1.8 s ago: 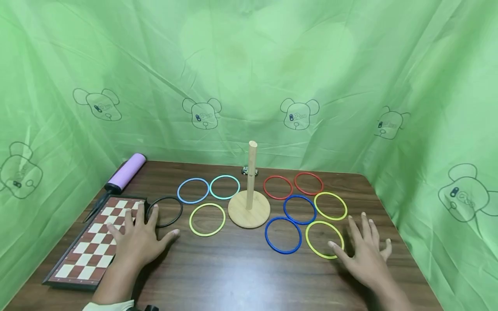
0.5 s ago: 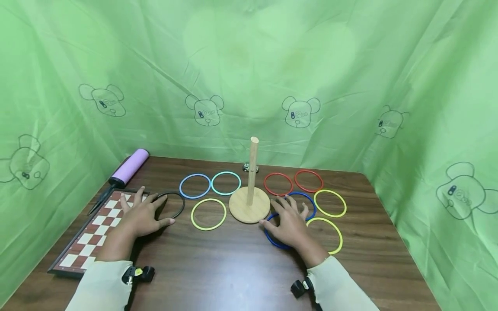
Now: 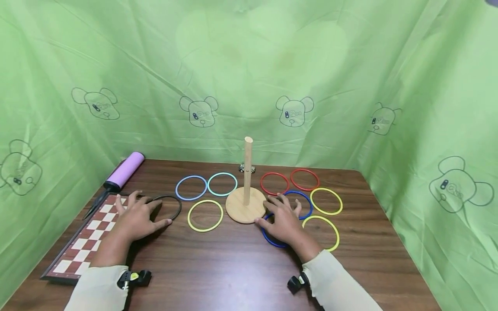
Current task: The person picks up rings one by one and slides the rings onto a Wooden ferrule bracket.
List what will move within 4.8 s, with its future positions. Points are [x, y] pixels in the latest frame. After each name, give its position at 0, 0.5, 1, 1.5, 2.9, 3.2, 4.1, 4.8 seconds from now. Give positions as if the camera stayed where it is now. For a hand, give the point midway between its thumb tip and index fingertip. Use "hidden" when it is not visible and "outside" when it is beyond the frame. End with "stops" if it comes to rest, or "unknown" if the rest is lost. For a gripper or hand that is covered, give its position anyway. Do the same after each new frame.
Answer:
black ring: [163, 210] [160, 195] [174, 179] [185, 160] [239, 146] [241, 160] [245, 192] [247, 200]
left hand: [163, 212] [158, 198] [173, 182] [181, 165] [239, 150] [241, 163] [243, 193] [244, 201]

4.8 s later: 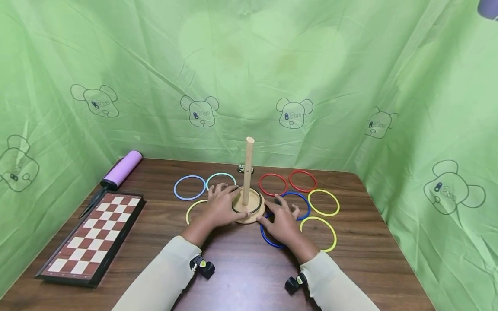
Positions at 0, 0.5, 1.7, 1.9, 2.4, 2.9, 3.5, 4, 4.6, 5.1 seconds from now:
light blue ring: [190, 187] [190, 187] [190, 187] [190, 187] [190, 187] [190, 188] [187, 183] [188, 173] [192, 156] [202, 140]
left hand: [243, 201] [244, 203] [204, 184] [193, 183] [189, 188] [189, 189] [186, 184] [187, 174] [192, 155] [202, 138]

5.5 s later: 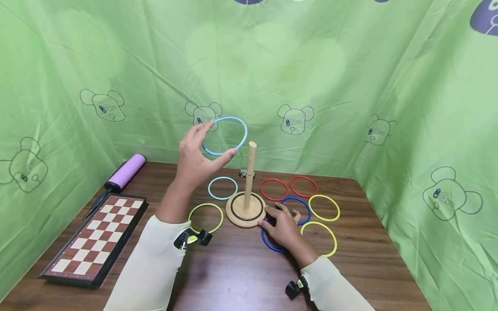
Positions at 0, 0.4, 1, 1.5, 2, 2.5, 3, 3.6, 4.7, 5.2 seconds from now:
light blue ring: [225, 136] [241, 143] [246, 176] [249, 192] [249, 203] stops
left hand: [222, 136] [238, 143] [243, 175] [246, 193] [245, 202] [245, 204] [245, 206] [235, 196] [220, 190] [221, 190]

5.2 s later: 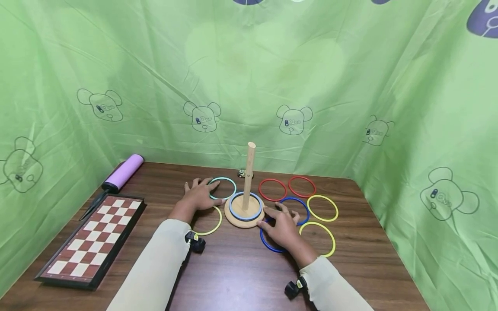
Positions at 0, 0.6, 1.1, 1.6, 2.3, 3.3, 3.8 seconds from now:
mint green ring: [221, 188] [216, 186] [215, 169] [218, 145] [243, 150] [246, 194] [247, 201]
left hand: [220, 190] [214, 187] [212, 170] [216, 148] [238, 154] [241, 198] [241, 204]

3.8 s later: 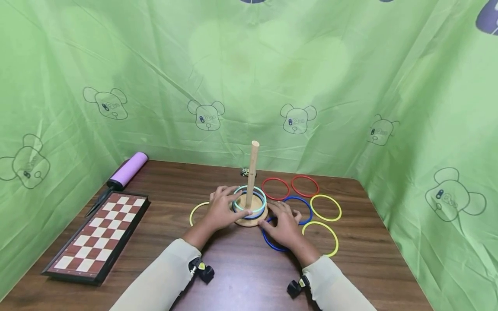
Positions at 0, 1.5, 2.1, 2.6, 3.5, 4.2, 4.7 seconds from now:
pale yellow ring: [207, 217] [207, 217] [207, 217] [207, 217] [208, 211] [213, 178] [221, 154]
left hand: [244, 203] [244, 208] [225, 209] [209, 219] [208, 213] [213, 182] [220, 156]

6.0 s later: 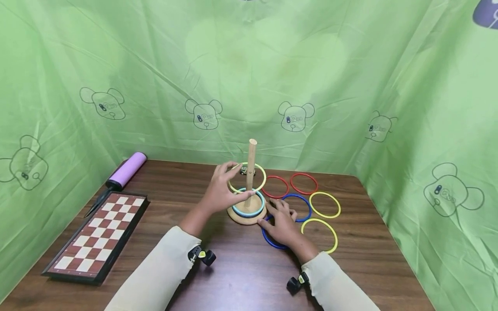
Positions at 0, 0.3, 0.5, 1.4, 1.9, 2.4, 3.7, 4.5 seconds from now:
pale yellow ring: [247, 179] [248, 189] [248, 194] [249, 199] stops
left hand: [246, 179] [246, 188] [245, 193] [246, 200] stops
right hand: [260, 211] [260, 211] [260, 209] [259, 209] [259, 210] [259, 210] [291, 205] [315, 230]

